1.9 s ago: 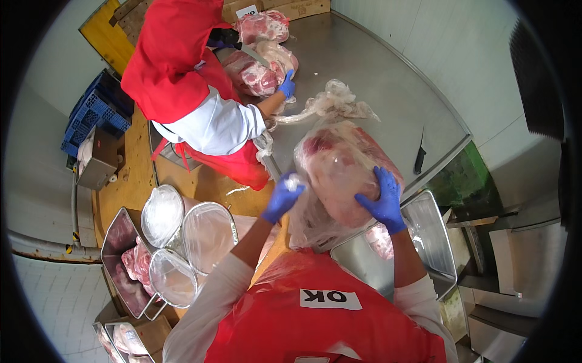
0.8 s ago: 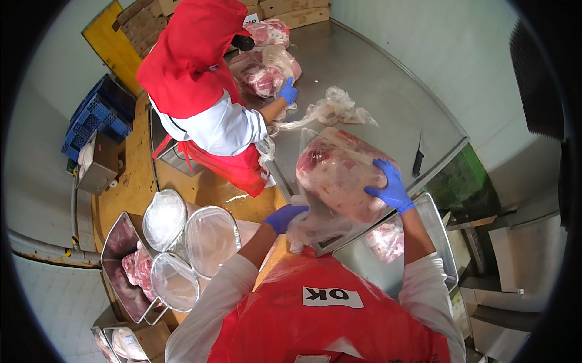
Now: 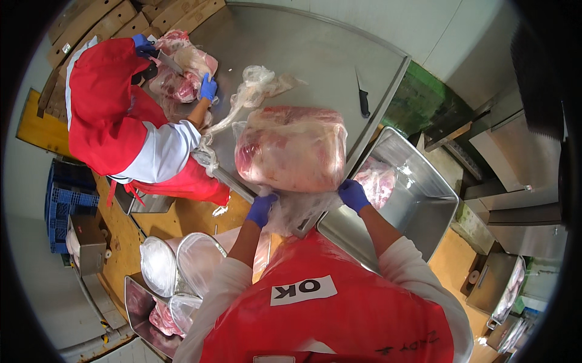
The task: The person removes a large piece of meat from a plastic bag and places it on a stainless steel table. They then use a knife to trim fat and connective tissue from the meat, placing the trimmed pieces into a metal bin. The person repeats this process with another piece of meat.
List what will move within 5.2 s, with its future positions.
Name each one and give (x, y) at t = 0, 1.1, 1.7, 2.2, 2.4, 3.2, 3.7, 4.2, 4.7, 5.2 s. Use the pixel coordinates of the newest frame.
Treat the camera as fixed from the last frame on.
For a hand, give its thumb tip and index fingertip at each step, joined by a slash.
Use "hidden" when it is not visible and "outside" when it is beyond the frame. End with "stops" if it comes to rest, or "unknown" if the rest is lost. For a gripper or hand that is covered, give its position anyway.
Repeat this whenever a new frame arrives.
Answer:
large piece of raw meat: (291, 150) (278, 181) (317, 118) (326, 123) (329, 119) (315, 126) (318, 131) (311, 138) (347, 93) (345, 69)
clear plastic meat bag: (298, 205) (269, 226) (303, 168) (303, 185) (301, 181) (285, 198) (284, 198) (294, 204) (329, 146) (313, 156)
left hand: (275, 194)/(276, 190) (247, 213)/(253, 209) (290, 128)/(294, 132) (283, 205)/(281, 206) (281, 175)/(281, 176) (262, 161)/(259, 156) (274, 163)/(277, 167) (274, 180)/(281, 181) (315, 135)/(317, 136) (301, 191)/(302, 191)
right hand: (339, 189)/(341, 187) (308, 199)/(311, 167) (377, 107)/(364, 104) (378, 134)/(366, 134) (357, 166)/(361, 158) (314, 198)/(323, 178) (307, 203)/(312, 200) (321, 206)/(321, 206) (352, 175)/(350, 175) (313, 227)/(310, 221)

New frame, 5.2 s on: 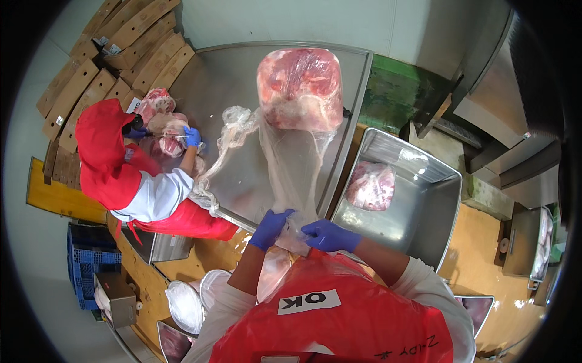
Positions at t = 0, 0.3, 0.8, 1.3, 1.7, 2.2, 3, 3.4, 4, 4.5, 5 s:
large piece of raw meat: (300, 89) (295, 96) (287, 113) (276, 135) (274, 136) (282, 134) (302, 151) (295, 152) (301, 153) (302, 160) (297, 155)
clear plastic meat bag: (294, 177) (287, 189) (282, 209) (272, 210) (288, 196) (292, 197) (315, 211) (301, 209) (286, 203) (281, 204) (299, 213)
left hand: (292, 211)/(294, 211) (282, 222)/(282, 216) (279, 263)/(280, 254) (252, 221)/(241, 217) (263, 171)/(250, 174) (246, 213)/(248, 216) (270, 189)/(261, 181) (259, 175)/(254, 170) (254, 183)/(250, 183) (259, 183)/(259, 183) (290, 212)/(270, 196)
right hand: (307, 241)/(304, 237) (303, 250)/(301, 244) (297, 183)/(291, 159) (313, 163)/(313, 161) (289, 130)/(294, 101) (347, 114)/(352, 117) (406, 204)/(405, 203) (319, 146)/(317, 139) (275, 108)/(280, 106) (228, 144)/(224, 142) (321, 202)/(337, 173)

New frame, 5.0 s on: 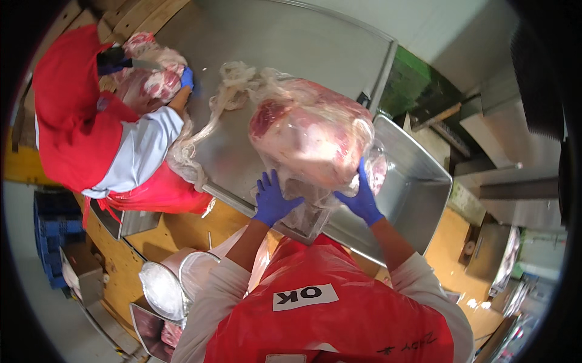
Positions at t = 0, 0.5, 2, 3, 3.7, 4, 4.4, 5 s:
large piece of raw meat: (311, 132) (305, 130) (305, 130) (307, 132) (348, 61) (338, 49) (342, 41) (343, 52)
clear plastic meat bag: (302, 195) (300, 196) (296, 200) (310, 193) (365, 68) (323, 106) (311, 116) (319, 133)
black-handled knife: (363, 99) (363, 99) (363, 99) (382, 98) (388, 61) (399, 81) (393, 83) (397, 103)
left hand: (292, 194)/(270, 172) (289, 191)/(281, 188) (282, 183)/(284, 180) (274, 162)/(289, 162) (349, 18)/(354, 22) (295, 94)/(297, 98) (287, 125)/(289, 131) (290, 167)/(287, 167)
right hand: (337, 190)/(358, 161) (309, 214)/(307, 207) (363, 104)/(365, 112) (369, 124)/(371, 119) (379, 69)/(376, 73) (386, 98)/(384, 100) (376, 81)/(376, 88) (376, 121)/(376, 125)

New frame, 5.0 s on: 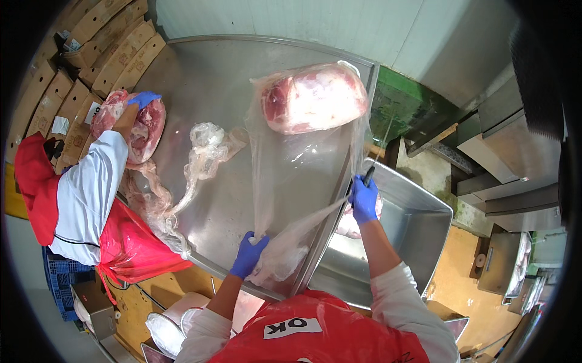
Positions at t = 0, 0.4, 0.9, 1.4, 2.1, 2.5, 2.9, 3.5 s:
large piece of raw meat: (314, 98) (308, 109) (315, 105) (314, 107) (309, 107) (318, 106) (302, 130) (262, 214)
clear plastic meat bag: (293, 200) (292, 234) (300, 199) (305, 181) (315, 178) (319, 180) (302, 200) (277, 265)
black-handled knife: (378, 154) (388, 210) (399, 138) (404, 121) (404, 95) (377, 80) (366, 119) (343, 179)
left hand: (266, 238)/(265, 236) (281, 218)/(284, 216) (286, 179)/(288, 179) (281, 137)/(291, 143) (292, 134)/(298, 132) (303, 138)/(308, 138) (281, 165)/(287, 165) (245, 256)/(253, 253)
right hand: (356, 176)/(357, 180) (366, 238)/(367, 240) (377, 165)/(379, 164) (383, 145)/(383, 145) (378, 117)/(379, 109) (369, 109)/(368, 109) (356, 154)/(353, 146) (327, 216)/(323, 210)

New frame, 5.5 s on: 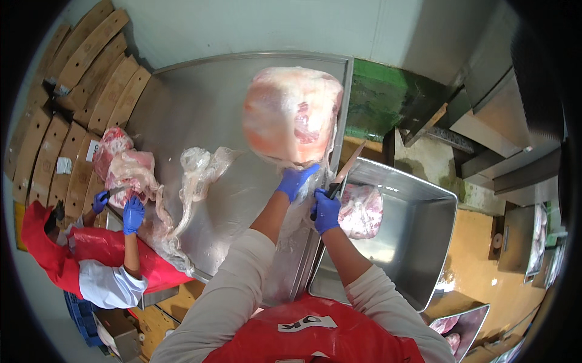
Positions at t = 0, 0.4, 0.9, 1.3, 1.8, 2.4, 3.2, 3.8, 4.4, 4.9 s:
large piece of raw meat: (293, 115) (292, 113) (288, 141) (275, 190) (272, 188) (270, 161) (297, 80) (283, 99) (292, 110) (306, 137)
clear plastic meat bag: (302, 191) (304, 195) (281, 229) (263, 263) (253, 261) (258, 225) (270, 212) (263, 221) (258, 212) (259, 202)
black-handled knife: (346, 171) (361, 178) (368, 175) (351, 140) (324, 145) (358, 103) (366, 177) (276, 82) (346, 128) (302, 183)
left hand: (313, 167)/(304, 170) (294, 182)/(296, 186) (264, 224)/(265, 229) (238, 262)/(238, 263) (220, 235)/(223, 231) (209, 182)/(223, 182) (242, 260)/(246, 265) (238, 292)/(241, 297) (225, 239)/(234, 234) (275, 181)/(263, 176)
right hand: (317, 193)/(317, 191) (336, 204)/(339, 204) (359, 198)/(361, 195) (347, 170)/(347, 168) (316, 181)/(314, 178) (344, 122)/(344, 123) (352, 204)/(352, 204) (288, 110)/(302, 101) (320, 170)/(325, 173) (277, 225)/(274, 224)

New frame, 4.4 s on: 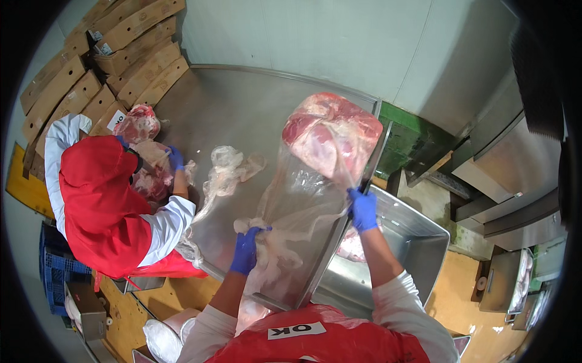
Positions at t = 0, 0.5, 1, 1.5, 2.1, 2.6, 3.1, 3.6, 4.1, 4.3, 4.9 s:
large piece of raw meat: (332, 136) (336, 162) (339, 164) (333, 174) (337, 180) (335, 178) (335, 182) stops
clear plastic meat bag: (291, 213) (292, 205) (303, 191) (280, 220) (291, 212) (296, 214) (279, 223) stops
black-handled knife: (376, 159) (338, 194) (392, 167) (363, 169) (369, 171) (382, 142) (380, 152) (401, 149) (383, 146) (408, 176) (360, 147)
left hand: (256, 231)/(264, 229) (311, 190)/(299, 184) (321, 215)/(319, 208) (262, 254)/(263, 247) (301, 217)/(279, 198) (306, 227)/(302, 217) (250, 254)/(244, 246) (251, 256)/(243, 248) (249, 255)/(243, 248) (247, 254)/(241, 246) (254, 255)/(245, 246)
right hand: (349, 189)/(353, 193) (311, 225)/(307, 225) (372, 189)/(374, 184) (354, 184)/(357, 178) (351, 188)/(352, 192) (364, 163)/(364, 172) (368, 176)/(367, 180) (382, 170)/(383, 173) (382, 160)/(384, 161) (401, 191)/(403, 192) (342, 171)/(343, 178)

